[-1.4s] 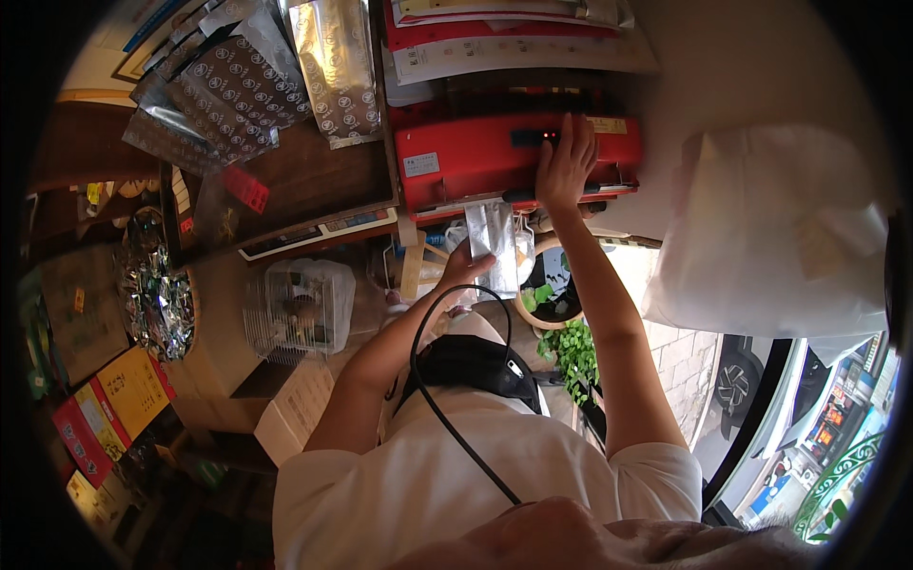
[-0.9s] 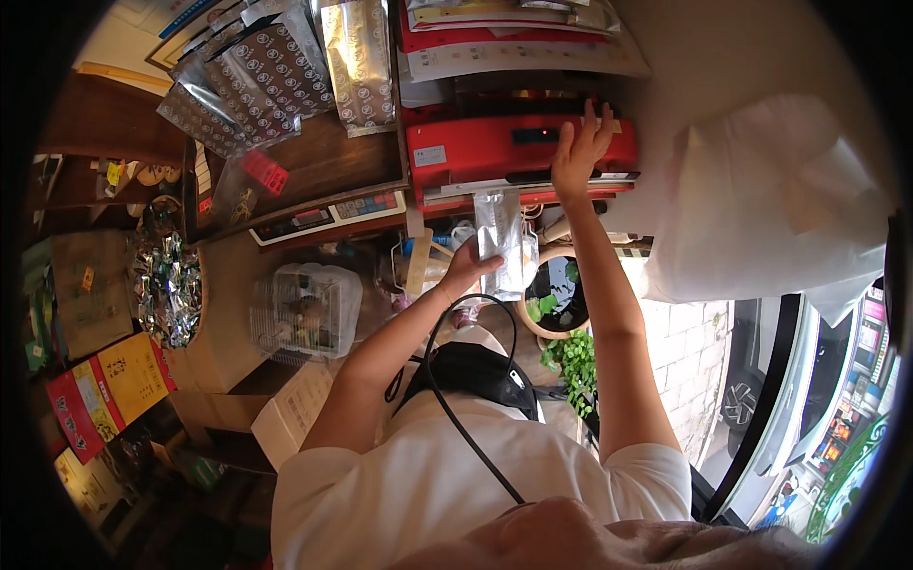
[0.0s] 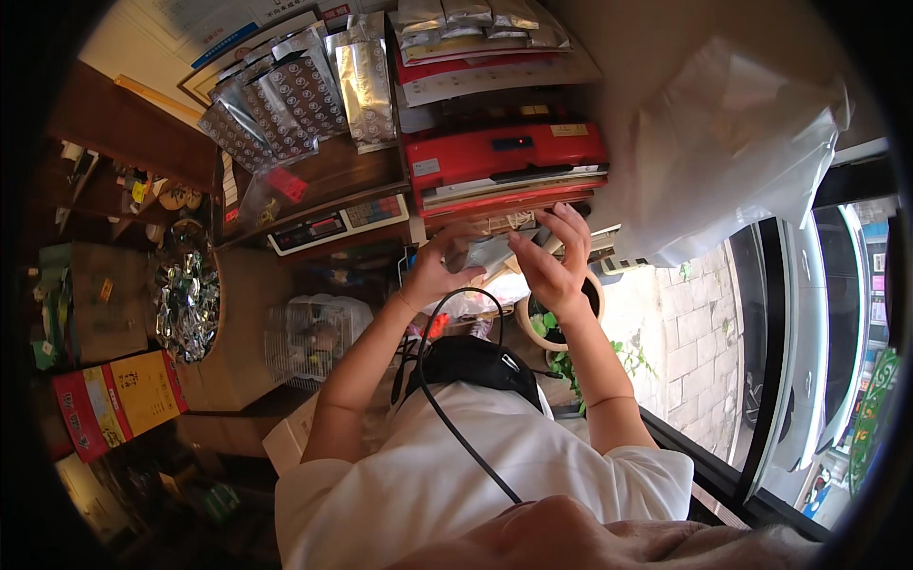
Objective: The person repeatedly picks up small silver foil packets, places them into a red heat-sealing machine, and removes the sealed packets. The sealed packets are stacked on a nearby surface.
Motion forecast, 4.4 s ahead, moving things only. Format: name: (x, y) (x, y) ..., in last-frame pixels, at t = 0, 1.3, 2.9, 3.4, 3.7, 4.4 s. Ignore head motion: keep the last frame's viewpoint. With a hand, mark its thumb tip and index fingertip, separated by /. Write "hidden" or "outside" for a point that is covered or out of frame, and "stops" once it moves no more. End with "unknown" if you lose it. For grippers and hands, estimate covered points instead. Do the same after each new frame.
silver foil packet: (488, 252) (514, 133) hidden hidden hidden hidden
silver foil packet: (312, 94) (312, 94) (318, 93) (294, 102) (359, 186) (497, 228)
left hand: (482, 270)/(478, 234) (472, 197)/(452, 155) (280, 253)/(283, 244) (296, 216)/(265, 188) (369, 226)/(334, 173) (491, 260)/(468, 213)
right hand: (522, 243)/(518, 236) (526, 167)/(543, 136) (314, 67)/(308, 48) (293, 81)/(293, 74) (338, 161)/(335, 149) (516, 223)/(528, 223)

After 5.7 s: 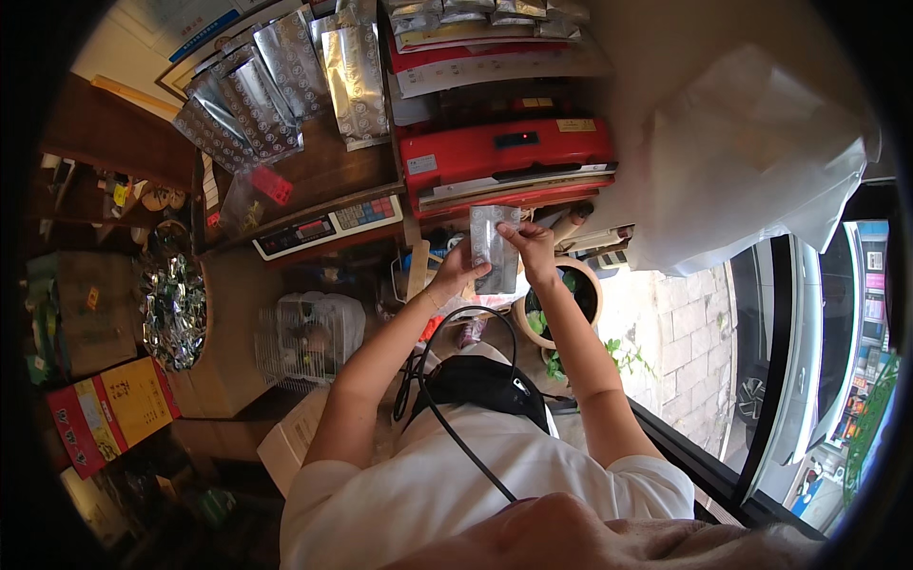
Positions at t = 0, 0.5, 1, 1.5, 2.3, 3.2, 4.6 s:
red heat sealer lid: (506, 150) (506, 150) (506, 150) (488, 146) (491, 142) (494, 142) (525, 154)
silver foil packet: (495, 248) (491, 243) (486, 242) (495, 244) (496, 246) (494, 243) outside
left hand: (489, 262)/(484, 234) (494, 247)/(489, 233) (490, 243)/(487, 234) (493, 244)/(488, 232) (491, 249)/(486, 235) (495, 255)/(487, 234) outside
right hand: (501, 228)/(499, 227) (507, 211)/(516, 202) (494, 204)/(493, 189) (511, 134)/(527, 113) (517, 144)/(535, 118) (515, 144)/(534, 117) outside

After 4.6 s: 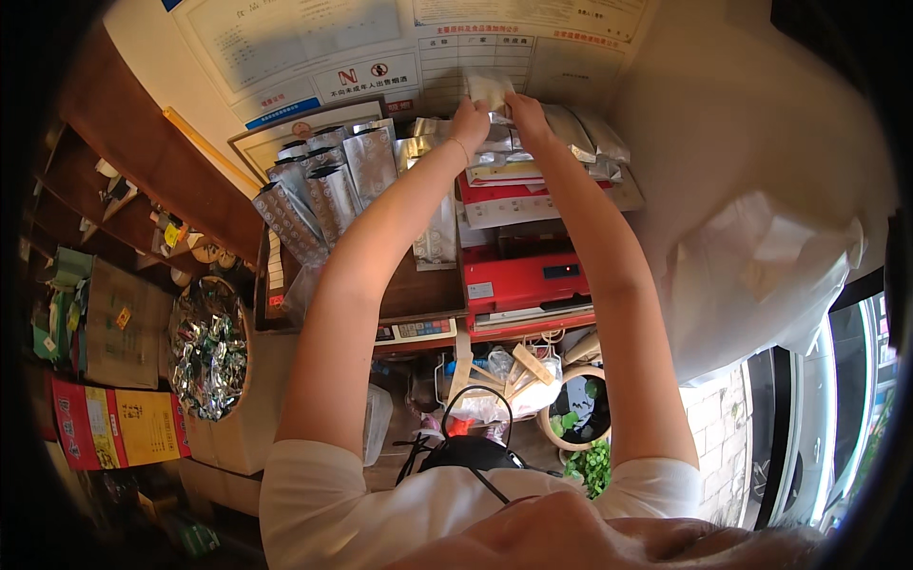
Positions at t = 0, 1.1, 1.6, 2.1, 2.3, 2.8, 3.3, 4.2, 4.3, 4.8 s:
silver foil packet: (437, 228) (427, 207) (412, 254) (523, 330) (554, 350) (569, 369) (565, 385) (530, 357) stops
left hand: (479, 106)/(472, 102) (311, 277)/(304, 262) (428, 300)/(390, 243) (528, 372)/(509, 322) (550, 383)/(526, 331) (554, 364)/(545, 354) (567, 378)/(569, 374) (529, 364)/(525, 358) stops
right hand: (501, 97)/(494, 104) (437, 170)/(431, 149) (440, 248)/(435, 242) (549, 346)/(570, 326) (575, 349)/(583, 345) (591, 365)/(599, 363) (576, 386)/(581, 368) (542, 328)/(549, 324) (549, 328)/(557, 321) (554, 298)/(559, 282)

